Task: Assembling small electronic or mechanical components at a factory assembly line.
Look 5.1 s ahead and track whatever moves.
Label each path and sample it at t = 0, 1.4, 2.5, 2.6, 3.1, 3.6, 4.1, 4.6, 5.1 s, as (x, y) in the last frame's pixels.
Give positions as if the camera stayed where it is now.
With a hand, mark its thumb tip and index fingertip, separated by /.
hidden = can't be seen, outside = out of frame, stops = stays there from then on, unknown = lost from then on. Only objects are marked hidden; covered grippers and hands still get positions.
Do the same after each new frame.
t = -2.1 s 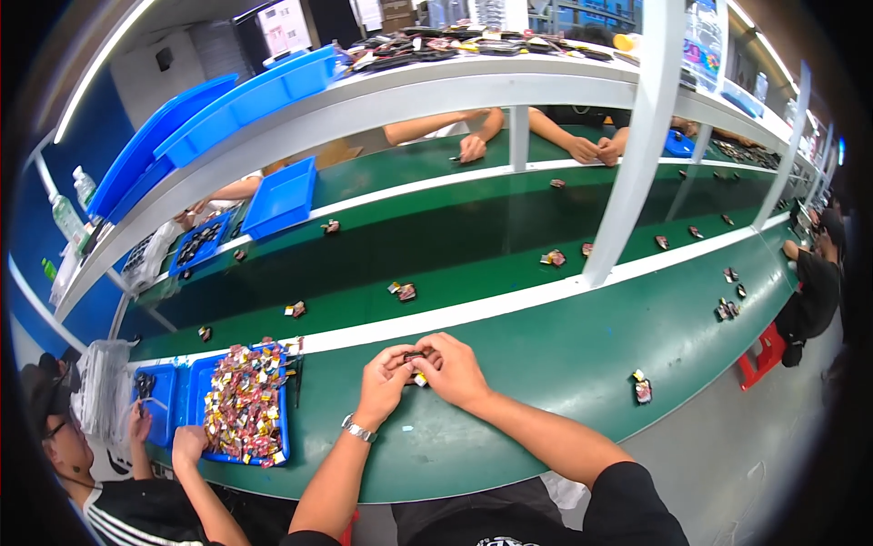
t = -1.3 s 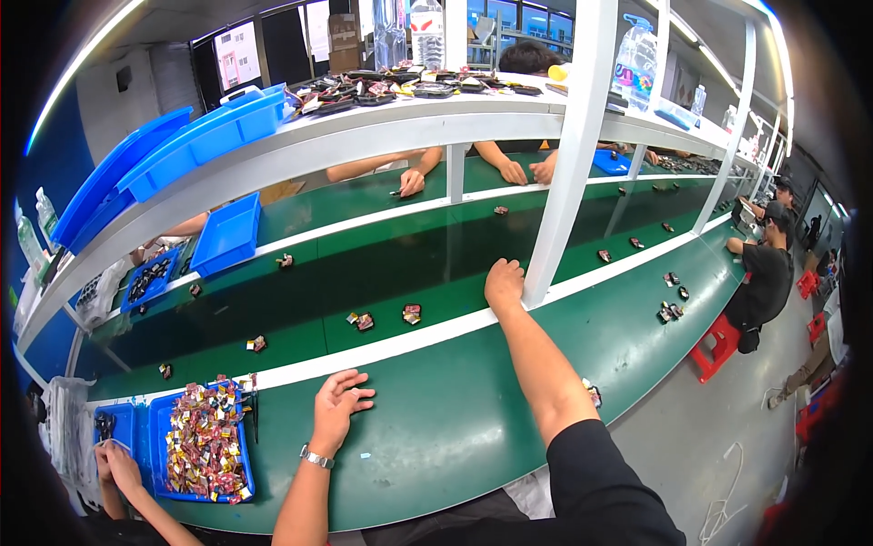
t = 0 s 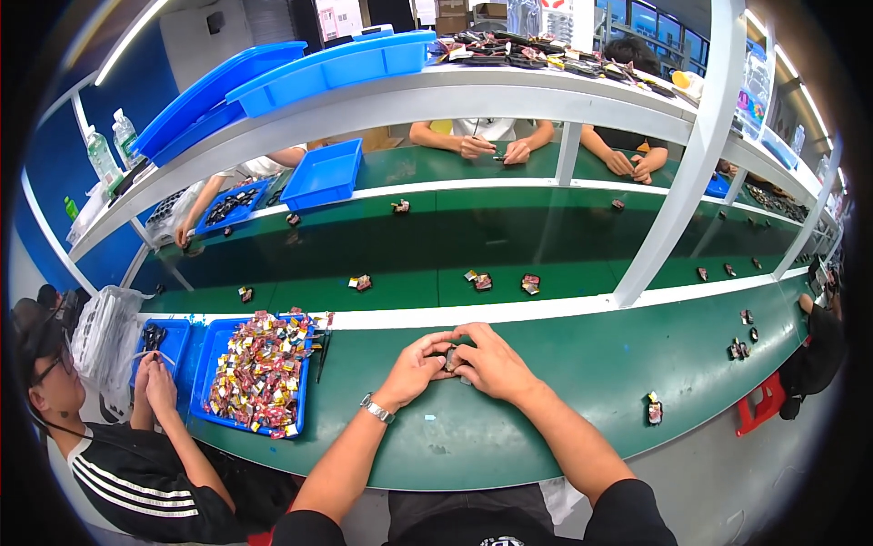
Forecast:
left hand: (443, 359)/(453, 340) (436, 356)/(443, 343) (437, 354)/(442, 343) (437, 354)/(442, 344) (437, 355)/(442, 344) (434, 357)/(436, 344) (433, 351)/(436, 339) (435, 353)/(439, 343) (426, 347)/(429, 336)
right hand: (460, 370)/(458, 362) (452, 362)/(452, 357) (447, 364)/(444, 355) (447, 363)/(444, 354) (444, 365)/(440, 356) (443, 366)/(440, 354) (447, 355)/(449, 345) (445, 355)/(449, 340) (481, 312)/(489, 295)

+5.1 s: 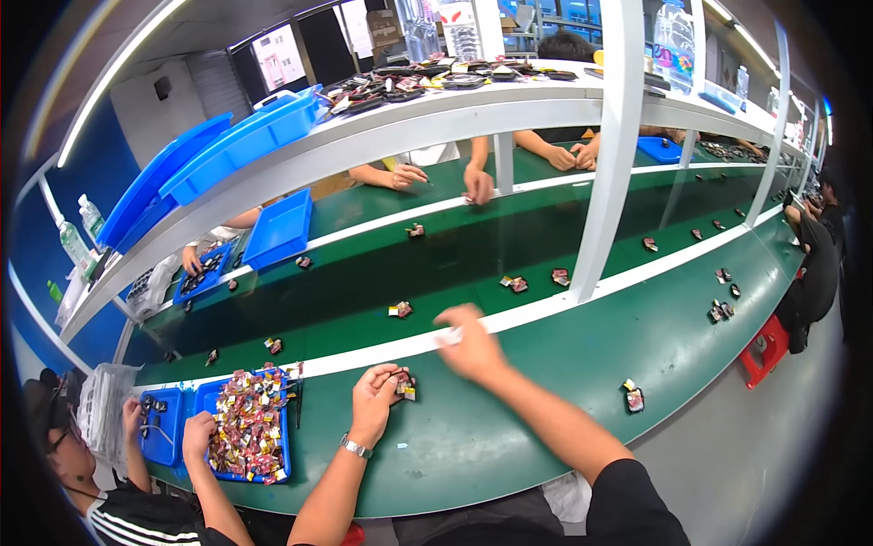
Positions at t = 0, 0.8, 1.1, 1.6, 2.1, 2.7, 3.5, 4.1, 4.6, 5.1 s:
small black module with red circuit board: (404, 385) (352, 324) stops
small black module with red board and yellow battery: (516, 284) (469, 311) (414, 389) (397, 380) (404, 381) (406, 384) (406, 383) (403, 381) stops
left hand: (394, 379)/(396, 368) (375, 350)/(378, 345) (400, 370)/(420, 366) (396, 376)/(401, 365) (403, 381)/(410, 366) (407, 389)/(410, 371) (401, 383)/(405, 370) stops
right hand: (439, 337)/(444, 319) (467, 324)/(470, 292) (430, 397)/(406, 361) (413, 383)/(402, 372) (418, 389)/(417, 382) (416, 393)/(416, 389) (413, 390)/(405, 382) (408, 390)/(400, 380) (407, 389)/(400, 379) (411, 382)/(408, 376)

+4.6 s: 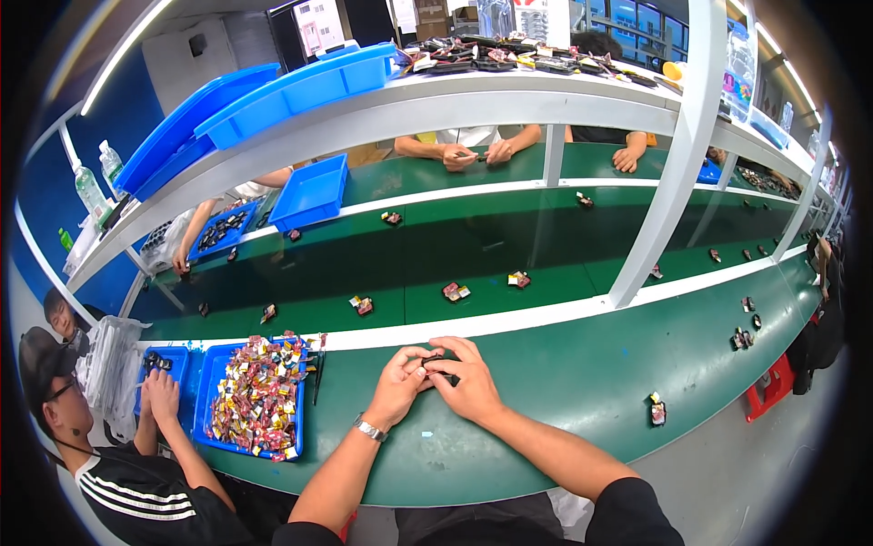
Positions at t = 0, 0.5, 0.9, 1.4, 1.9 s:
small black module with red board and yellow battery: (434, 366) (432, 363) (433, 364) (431, 371) (553, 257)
right hand: (435, 374)/(430, 364) (440, 368)/(440, 361) (439, 368)/(438, 358) (438, 366)/(437, 359) (560, 249)/(564, 246)

